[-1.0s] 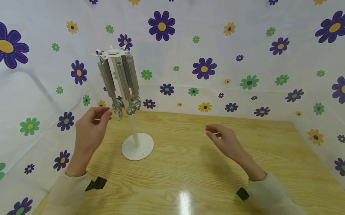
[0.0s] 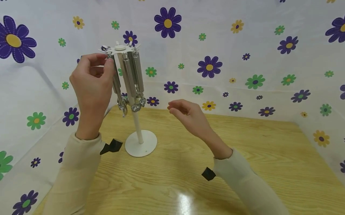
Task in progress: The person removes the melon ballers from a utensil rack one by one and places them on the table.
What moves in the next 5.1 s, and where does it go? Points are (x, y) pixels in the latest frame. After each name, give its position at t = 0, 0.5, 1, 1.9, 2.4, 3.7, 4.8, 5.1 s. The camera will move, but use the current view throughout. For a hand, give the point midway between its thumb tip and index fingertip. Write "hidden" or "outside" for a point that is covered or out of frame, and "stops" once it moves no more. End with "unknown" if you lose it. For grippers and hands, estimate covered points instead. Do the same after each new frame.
steel melon baller: (131, 84) (131, 84) (131, 84) (131, 85) (134, 86) (157, 85) (160, 126) (160, 138)
left hand: (111, 59) (115, 51) (116, 52) (116, 55) (116, 52) (116, 54) stops
right hand: (171, 108) (161, 101) (149, 95) (131, 84) (132, 88) (154, 84) (158, 122) (159, 132)

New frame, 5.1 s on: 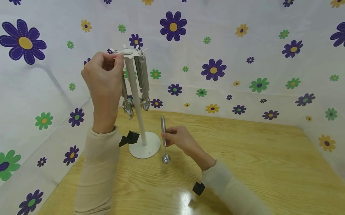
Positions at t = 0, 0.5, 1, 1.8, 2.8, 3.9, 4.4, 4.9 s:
steel melon baller: (164, 140) (163, 143) (169, 145) (187, 148) stops
right hand: (163, 134) (162, 138) (168, 139) (186, 142) (189, 144) (189, 143) (189, 138) (185, 122)

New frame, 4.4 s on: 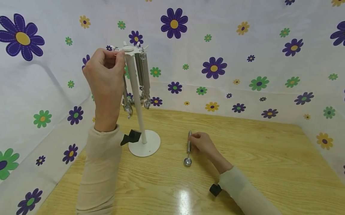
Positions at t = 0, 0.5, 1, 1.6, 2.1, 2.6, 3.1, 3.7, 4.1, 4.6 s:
steel melon baller: (145, 81) (145, 81) (145, 81) (145, 81) (145, 81) (145, 81) (144, 81) (142, 84) (151, 84) (165, 82)
right hand: (189, 136) (185, 121) (194, 90) (201, 74) (181, 75) (157, 74) (146, 74) (140, 77) (146, 78) (161, 76)

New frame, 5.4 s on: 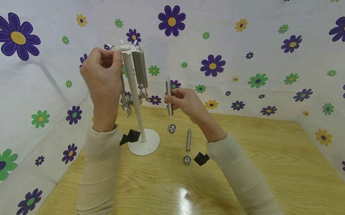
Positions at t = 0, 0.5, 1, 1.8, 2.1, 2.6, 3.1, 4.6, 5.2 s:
steel melon baller: (170, 106) (174, 126) (174, 136) (190, 137) (197, 138) (196, 142) (195, 144) (194, 147) (194, 147)
right hand: (167, 99) (170, 119) (171, 126) (187, 127) (194, 129) (195, 132) (194, 135) (198, 132) (202, 109)

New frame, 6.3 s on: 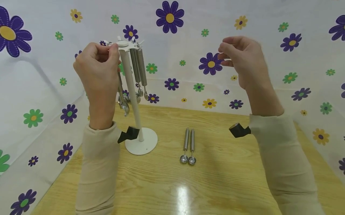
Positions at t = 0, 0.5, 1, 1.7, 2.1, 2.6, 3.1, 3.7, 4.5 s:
steel melon baller: (143, 73) (143, 73) (143, 73) (143, 73) (143, 73) (139, 74) (151, 73) (173, 67) (169, 84)
right hand: (219, 46) (208, 54) (183, 58) (156, 61) (143, 64) (137, 69) (146, 68) (168, 61) (165, 78)

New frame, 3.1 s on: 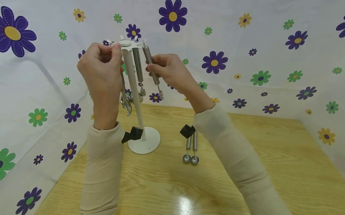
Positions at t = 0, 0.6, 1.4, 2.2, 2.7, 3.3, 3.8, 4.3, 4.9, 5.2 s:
steel melon baller: (154, 72) (177, 66) (172, 83) (171, 118) (171, 130) (176, 132) (187, 134) (200, 136) (203, 140) (203, 142)
right hand: (149, 67) (171, 60) (168, 77) (168, 112) (169, 122) (174, 123) (184, 125) (197, 127) (201, 131) (201, 132)

